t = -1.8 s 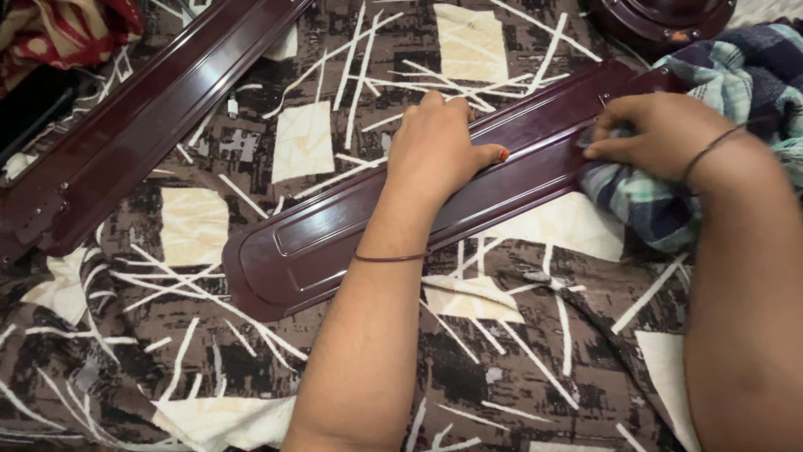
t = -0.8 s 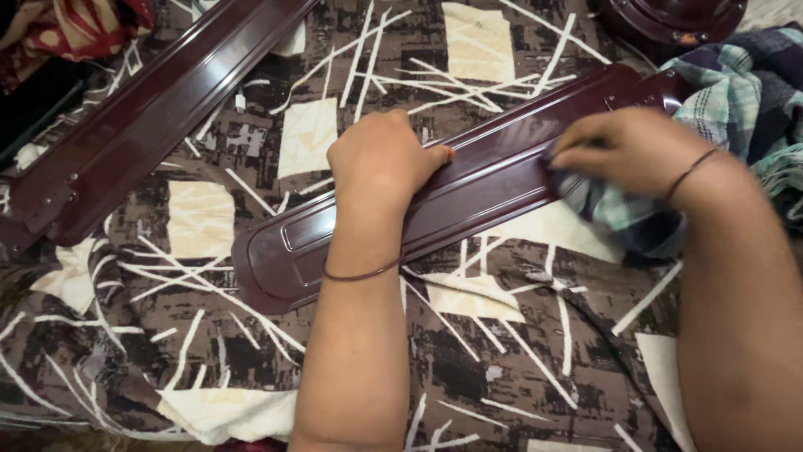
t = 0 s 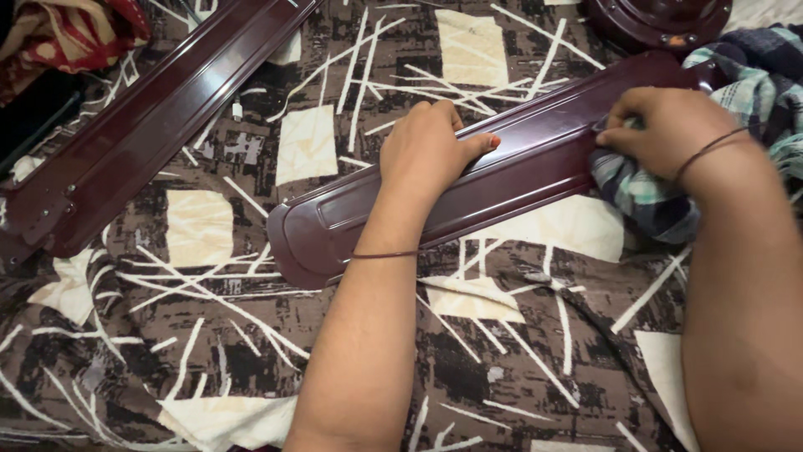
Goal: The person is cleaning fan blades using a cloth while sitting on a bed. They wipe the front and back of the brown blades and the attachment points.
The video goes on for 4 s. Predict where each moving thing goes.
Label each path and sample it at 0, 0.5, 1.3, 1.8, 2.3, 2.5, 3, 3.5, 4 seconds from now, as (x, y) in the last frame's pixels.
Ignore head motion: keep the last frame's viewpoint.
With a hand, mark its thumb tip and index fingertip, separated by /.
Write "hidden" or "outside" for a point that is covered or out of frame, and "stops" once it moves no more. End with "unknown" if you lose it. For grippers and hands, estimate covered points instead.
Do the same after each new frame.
blue and teal plaid cloth: (718, 132) (710, 132) (701, 140) (716, 139) (714, 133) (674, 151) (664, 157) (706, 142) (689, 147)
left hand: (499, 144)/(454, 130) (496, 143)/(451, 125) (491, 140)/(451, 122) (455, 110)/(443, 123) (446, 109)/(437, 118) (447, 109)/(439, 117) (452, 104)/(442, 118) (408, 119)/(375, 129) (470, 148)/(438, 155)
right hand: (599, 139)/(616, 127) (591, 141)/(601, 133) (515, 166)/(518, 152) (568, 166)/(558, 157) (593, 146)/(568, 115) (498, 196)/(479, 162) (494, 195)/(467, 162) (571, 152)/(553, 109) (571, 134)/(564, 79)

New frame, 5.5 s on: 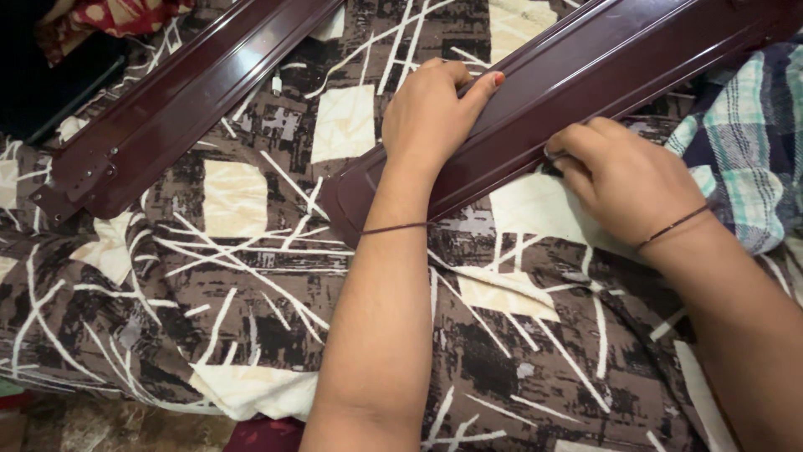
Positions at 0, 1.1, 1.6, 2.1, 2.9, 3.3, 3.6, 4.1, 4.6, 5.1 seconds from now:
glossy brown fan blade: (552, 95) (586, 130) stops
blue and teal plaid cloth: (734, 151) (728, 199) (750, 190) (740, 196) (704, 196) (701, 191) (719, 191) (728, 192) (746, 186) (757, 191)
left hand: (500, 77)/(469, 93) (543, 102)/(508, 115) (543, 103)/(509, 114) (545, 102)/(512, 110) (540, 102)/(509, 108) stops
right hand: (558, 163)/(555, 148) (537, 210)/(535, 195) (549, 216)/(546, 203) (540, 209)/(540, 198) (500, 218)/(500, 215) (495, 215)/(499, 217) (531, 215)/(525, 203) (534, 218)/(535, 201) (582, 199)/(571, 186) (609, 188)/(595, 179)

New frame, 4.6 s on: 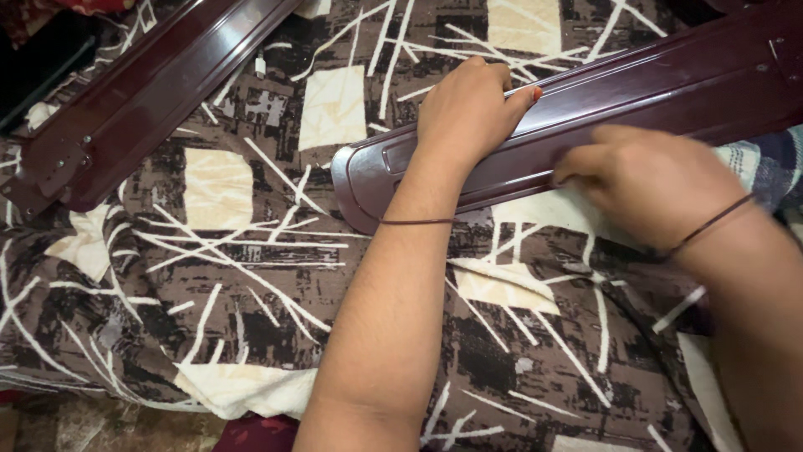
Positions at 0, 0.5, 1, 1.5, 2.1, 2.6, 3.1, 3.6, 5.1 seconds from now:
blue and teal plaid cloth: (740, 173) (752, 179) (750, 183) (737, 190) (714, 194) (711, 208) (731, 183) (713, 186) (749, 167)
left hand: (537, 92)/(505, 96) (534, 92)/(502, 93) (532, 92)/(501, 94) (535, 94)/(502, 96) (534, 92)/(501, 94) (535, 96)/(503, 94) (535, 97)/(503, 95) (520, 86)/(504, 93) (529, 76)/(496, 103)
right hand: (576, 189)/(565, 176) (603, 177)/(589, 169) (601, 177)/(601, 167) (601, 178)/(600, 168) (573, 183)/(578, 172) (618, 171)/(618, 163) (560, 200)/(553, 180) (566, 164)/(529, 126) (622, 120)/(604, 91)

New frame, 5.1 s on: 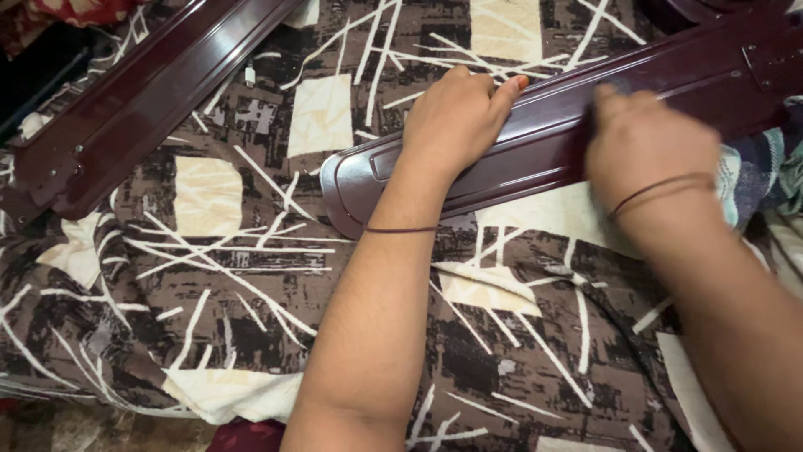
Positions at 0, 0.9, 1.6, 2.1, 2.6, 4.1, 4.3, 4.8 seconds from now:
glossy brown fan blade: (561, 123) (571, 126) (593, 136) (579, 131) (577, 134) (569, 126) (573, 123) (571, 133)
blue and teal plaid cloth: (734, 173) (734, 184) (730, 190) (724, 185) (745, 192) (697, 189) (681, 197) (729, 198)
left hand: (519, 81)/(487, 108) (529, 99)/(516, 69) (452, 90)/(434, 95) (473, 96)/(440, 103) (481, 99)/(452, 115) (525, 108)/(512, 82) (520, 102)/(506, 83) (564, 107)/(545, 157)
right hand: (611, 126)/(593, 97) (578, 139)/(551, 100) (535, 148)/(503, 118) (576, 145)/(568, 138) (521, 265)/(500, 276) (499, 204)/(503, 197) (472, 214)/(474, 207) (513, 220)/(519, 215)

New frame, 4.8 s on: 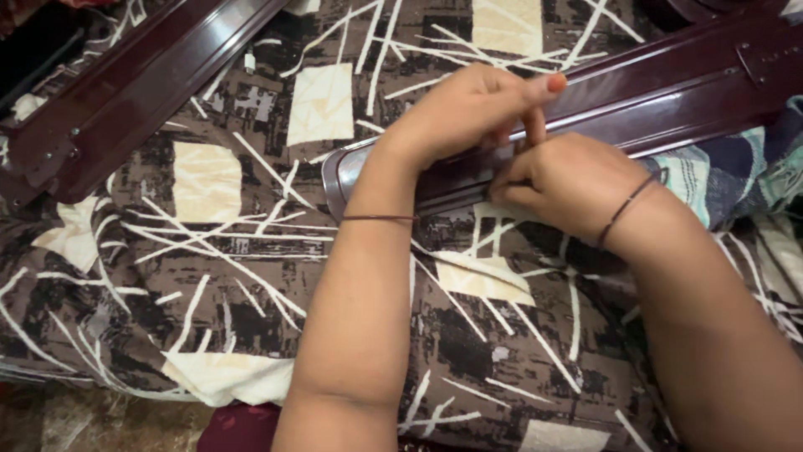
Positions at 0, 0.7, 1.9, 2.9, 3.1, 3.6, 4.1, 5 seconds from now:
glossy brown fan blade: (560, 116) (555, 110) (561, 111) (563, 116) (562, 115) (573, 110) (561, 123) (581, 62)
blue and teal plaid cloth: (709, 178) (716, 165) (715, 163) (717, 166) (699, 176) (732, 167) (720, 149) (700, 134)
left hand: (552, 89)/(534, 140) (531, 78)/(525, 70) (514, 113)/(510, 78) (515, 106)/(507, 78) (512, 107)/(504, 78) (469, 88)/(430, 77) (500, 98)/(454, 111) (512, 48)/(461, 68)
right hand: (503, 203)/(509, 199) (541, 156)/(560, 137) (536, 176)/(532, 166) (514, 198)/(517, 194) (489, 230)/(486, 191) (552, 186)/(542, 175) (662, 116)/(663, 100) outside/(762, 14)

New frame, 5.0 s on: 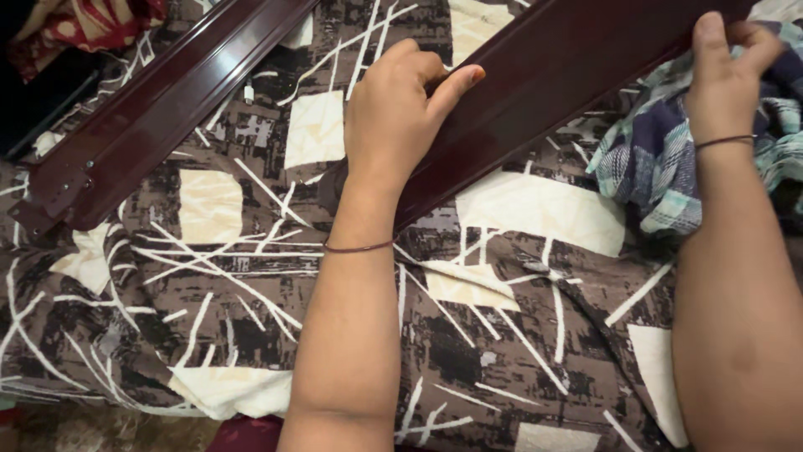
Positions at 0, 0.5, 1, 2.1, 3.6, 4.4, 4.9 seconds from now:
glossy brown fan blade: (552, 82) (620, 78) (609, 62) (588, 65) (587, 73) stops
blue and teal plaid cloth: (678, 144) (703, 158) (682, 170) (656, 149) (672, 157) (679, 144) (687, 141)
left hand: (479, 73)/(435, 93) (488, 88)/(452, 110) (456, 74)/(435, 101) (467, 88)/(440, 104) stops
right hand: (707, 12)/(727, 29) outside/(756, 20) (653, 108)/(685, 102) (508, 144)/(526, 109) (485, 191)/(477, 177) (577, 143)/(567, 129) (548, 142)/(548, 136)

